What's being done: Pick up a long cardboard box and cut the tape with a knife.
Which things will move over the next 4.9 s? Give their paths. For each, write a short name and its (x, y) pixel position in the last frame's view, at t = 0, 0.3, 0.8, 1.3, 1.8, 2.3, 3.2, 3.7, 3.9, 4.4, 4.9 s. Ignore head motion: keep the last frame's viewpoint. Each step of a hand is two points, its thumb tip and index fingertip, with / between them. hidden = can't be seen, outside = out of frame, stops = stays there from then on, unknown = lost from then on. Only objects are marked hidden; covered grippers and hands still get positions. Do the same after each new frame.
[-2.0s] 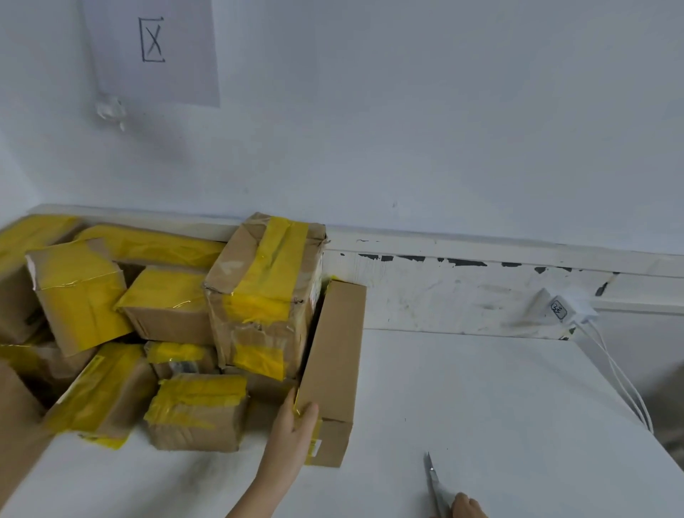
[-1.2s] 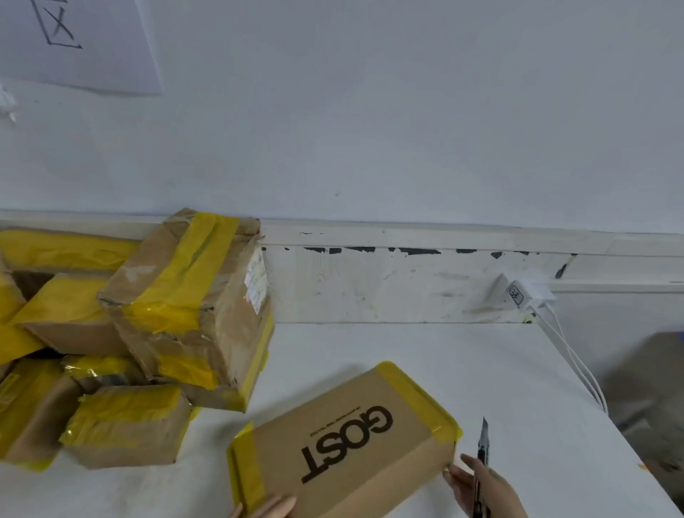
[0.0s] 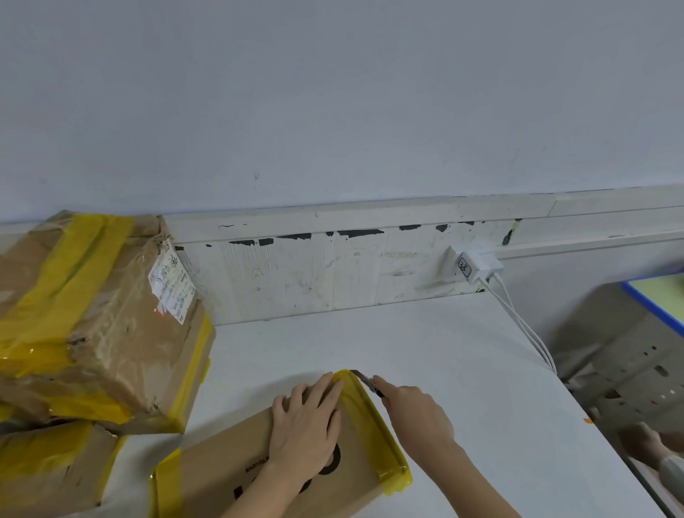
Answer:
long GOST cardboard box: (283, 459) (283, 461) (281, 465) (277, 467) (274, 474) (274, 472) (345, 423) (372, 434) stops
utility knife: (376, 390) (371, 389) (374, 403) (405, 460) (420, 501) (413, 505) outside outside outside outside outside
left hand: (336, 416)/(339, 394) (335, 412)/(337, 390) (336, 415)/(339, 398) (334, 416)/(336, 404) (340, 415)/(340, 371) (387, 484)/(354, 424) outside/(339, 502) outside/(346, 488) outside/(337, 484) (307, 498)/(348, 452) (310, 503)/(348, 457)
right hand: (394, 393)/(371, 368) (395, 397)/(371, 367) (410, 418)/(379, 383) (450, 480)/(406, 430) outside/(427, 495) outside/(424, 500) outside/(476, 502) outside outside outside outside

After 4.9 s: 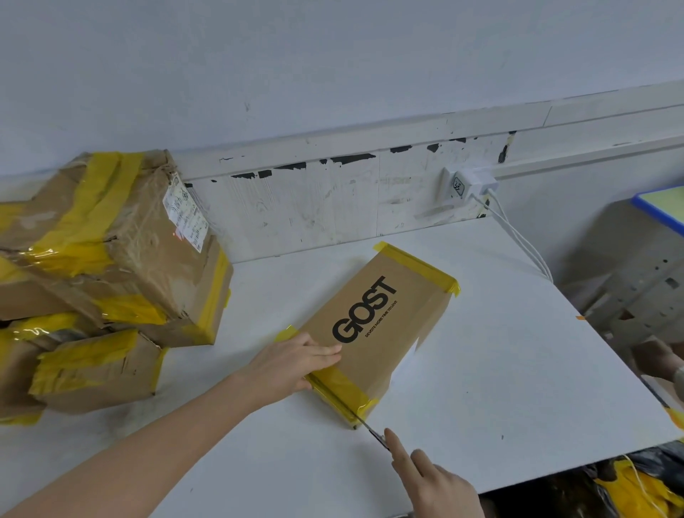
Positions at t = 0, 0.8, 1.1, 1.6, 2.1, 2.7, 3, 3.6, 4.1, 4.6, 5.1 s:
long GOST cardboard box: (369, 327) (323, 375) (307, 392) (304, 396) (303, 397) (300, 401) (298, 394) (313, 378) (333, 333) stops
utility knife: (381, 439) (506, 361) (446, 291) (389, 261) (363, 257) (436, 341) (489, 429) (558, 333) (454, 355) (421, 368) (456, 352)
left hand: (318, 378)/(349, 344) (279, 459)/(302, 367) (372, 353)/(359, 347) (383, 335)/(382, 319) (379, 324)/(381, 325) (378, 328)/(377, 325) (376, 325)/(377, 320) (416, 444)/(397, 347) (351, 454)/(369, 357) (333, 482)/(355, 366) (343, 445)/(349, 386)
right hand: (413, 435)/(396, 428) (483, 386)/(488, 348) (442, 341)/(429, 306) (418, 337)/(402, 320) (411, 353)/(400, 316) (459, 435)/(428, 433) outside/(427, 474) (485, 394)/(482, 370) (455, 447)/(441, 411) (465, 449)/(448, 425) (455, 400)/(450, 383)

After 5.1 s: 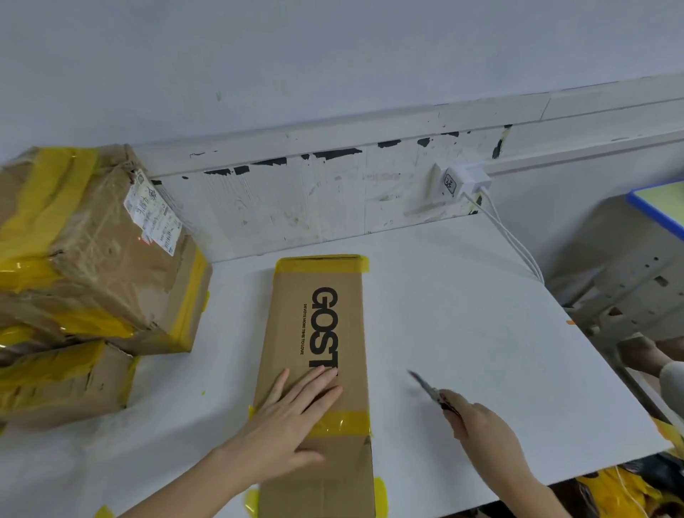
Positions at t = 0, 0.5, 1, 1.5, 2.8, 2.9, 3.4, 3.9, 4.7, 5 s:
long GOST cardboard box: (316, 347) (313, 353) (307, 358) (310, 332) (308, 347) (311, 349) (302, 353) (259, 381) (251, 402) (251, 404)
utility knife: (440, 399) (400, 375) (408, 428) stops
left hand: (323, 465)/(332, 398) (238, 451)/(241, 403) (286, 448)/(253, 385) (321, 408)/(254, 349) (273, 478)/(261, 380) (252, 517)/(284, 402) (244, 462)/(279, 412) (295, 406)/(276, 360) (258, 436)/(253, 384) (262, 445)/(251, 384)
right hand: (441, 413)/(437, 394) (424, 424)/(417, 381) (352, 445)/(340, 398) (323, 396)/(338, 374) (359, 451)/(345, 380) (349, 453)/(344, 381) (345, 470)/(300, 467) (344, 381)/(329, 374) (350, 345)/(337, 353) (379, 344)/(363, 361)

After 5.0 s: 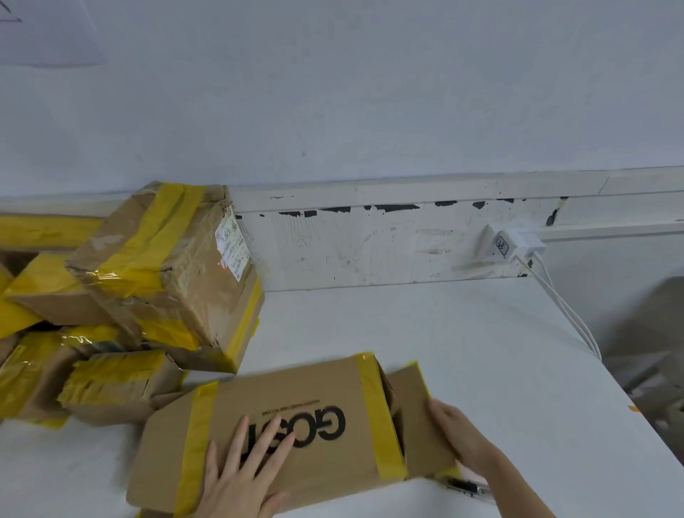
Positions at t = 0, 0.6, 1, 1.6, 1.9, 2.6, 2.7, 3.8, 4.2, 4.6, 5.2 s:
long GOST cardboard box: (291, 436) (285, 442) (305, 428) (281, 406) (253, 361) (409, 316) (417, 321) (383, 327) (363, 329) (354, 331) (355, 342)
utility knife: (465, 487) (465, 487) (465, 487) (334, 470) (287, 464) hidden hidden hidden hidden hidden hidden
left hand: (298, 482)/(294, 415) (333, 422)/(323, 379) (341, 401)/(335, 382) (318, 349)/(309, 336) (276, 282)/(269, 273) (397, 283)/(369, 247) (401, 288)/(359, 234) (373, 230)/(375, 207) (341, 192)/(344, 198) (298, 218)/(371, 210) (374, 278)/(403, 242)
right hand: (421, 396)/(403, 411) (398, 418)/(403, 423) (453, 410)/(452, 414) unknown

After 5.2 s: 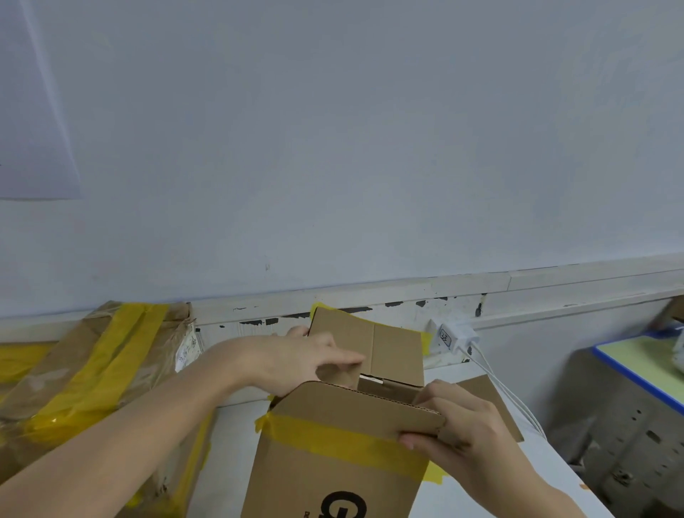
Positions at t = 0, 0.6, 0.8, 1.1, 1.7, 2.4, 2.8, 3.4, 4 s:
long GOST cardboard box: (342, 470) (327, 470) (331, 468) (331, 476) (404, 472) (429, 461) (413, 437) (409, 443) (413, 438)
left hand: (350, 396)/(370, 355) (311, 328)/(322, 338) (285, 319)/(292, 321) (270, 337)/(308, 314) (352, 438)/(340, 408) (414, 504)/(382, 460) (393, 497)/(375, 472) outside/(340, 504) (363, 480)/(351, 477)
right hand: (398, 421)/(419, 425) (389, 405)/(416, 378) (396, 429)/(530, 397) (385, 436)/(435, 370) (500, 406)/(546, 406) (489, 473)/(550, 507) (449, 475)/(457, 440) (420, 477)/(424, 484) (411, 460)/(421, 439)

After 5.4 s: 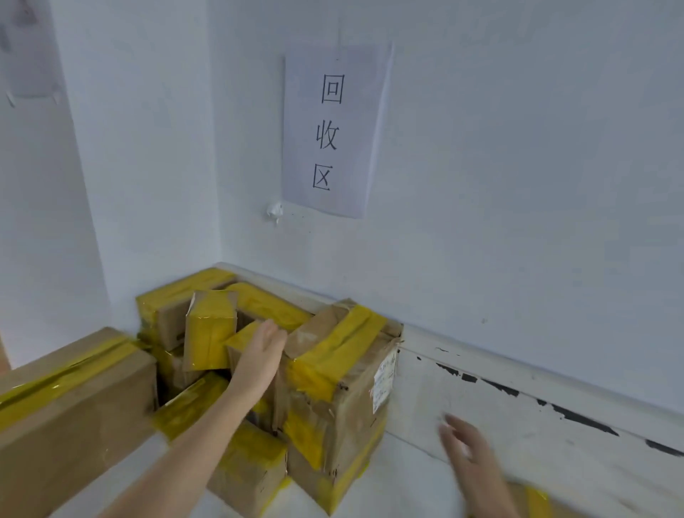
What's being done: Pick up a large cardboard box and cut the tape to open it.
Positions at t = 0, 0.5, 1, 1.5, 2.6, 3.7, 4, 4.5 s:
large worn cardboard box with yellow tape and white label: (340, 376) (340, 381) outside outside outside outside outside outside
left hand: (280, 324)/(272, 309) (314, 346)/(311, 346) outside outside (259, 497)/(263, 494) (265, 499)/(302, 451) outside/(339, 479) outside
right hand: (425, 408)/(425, 391) (342, 412)/(360, 368) outside outside outside/(301, 473) outside outside outside

